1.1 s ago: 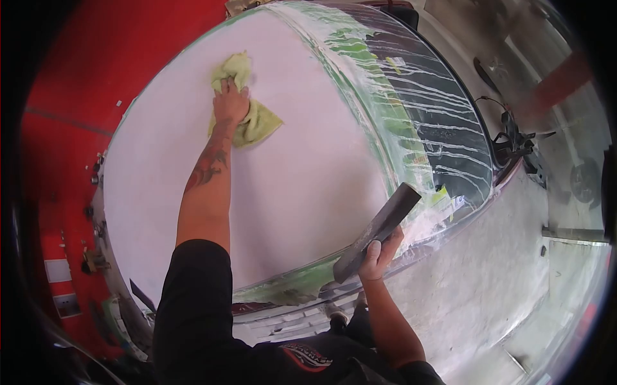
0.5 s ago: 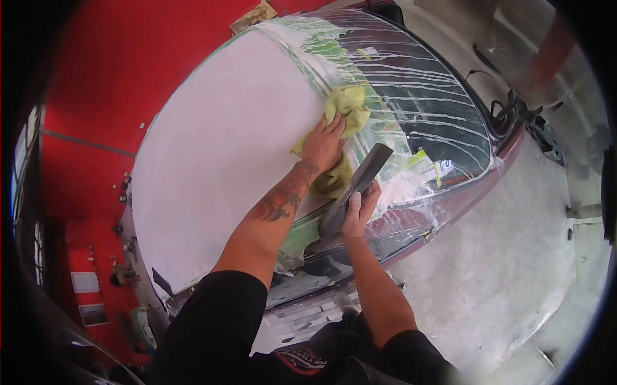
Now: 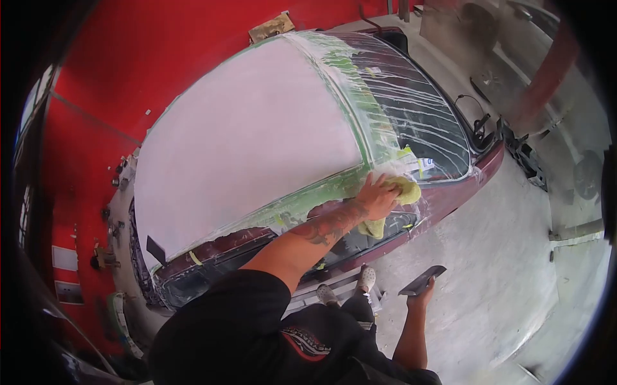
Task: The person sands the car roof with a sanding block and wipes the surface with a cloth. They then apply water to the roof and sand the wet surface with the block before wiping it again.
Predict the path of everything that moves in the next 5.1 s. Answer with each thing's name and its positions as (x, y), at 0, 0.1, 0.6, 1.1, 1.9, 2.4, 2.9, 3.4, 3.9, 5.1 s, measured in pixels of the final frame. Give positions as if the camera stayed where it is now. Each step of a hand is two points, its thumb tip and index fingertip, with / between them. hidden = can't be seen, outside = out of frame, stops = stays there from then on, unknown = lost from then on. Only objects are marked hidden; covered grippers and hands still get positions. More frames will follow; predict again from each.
yellow-green cloth: (390, 200) (428, 235) (469, 304) (464, 309) (436, 325) (428, 310) (463, 287) (464, 290) (424, 313) (145, 212)
long black sanding block: (422, 281) (429, 295) (438, 311) (442, 324) (442, 334) (443, 333) outside (443, 331) (445, 312) (361, 185)
left hand: (393, 206)/(398, 192) (425, 226)/(430, 214) (464, 306)/(462, 301) (472, 304)/(468, 298) (462, 328)/(481, 296) (451, 302)/(455, 281) (476, 270)/(475, 275) (476, 290)/(472, 290) (463, 312)/(476, 262) (135, 199)/(127, 189)
right hand: (433, 276)/(427, 273) (441, 294)/(434, 288) (453, 309)/(453, 298) (451, 326)/(451, 318) (444, 339)/(450, 323) (444, 341)/(449, 325) (489, 384)/(499, 382) (458, 346)/(469, 339) (446, 319)/(452, 304) (362, 182)/(370, 179)

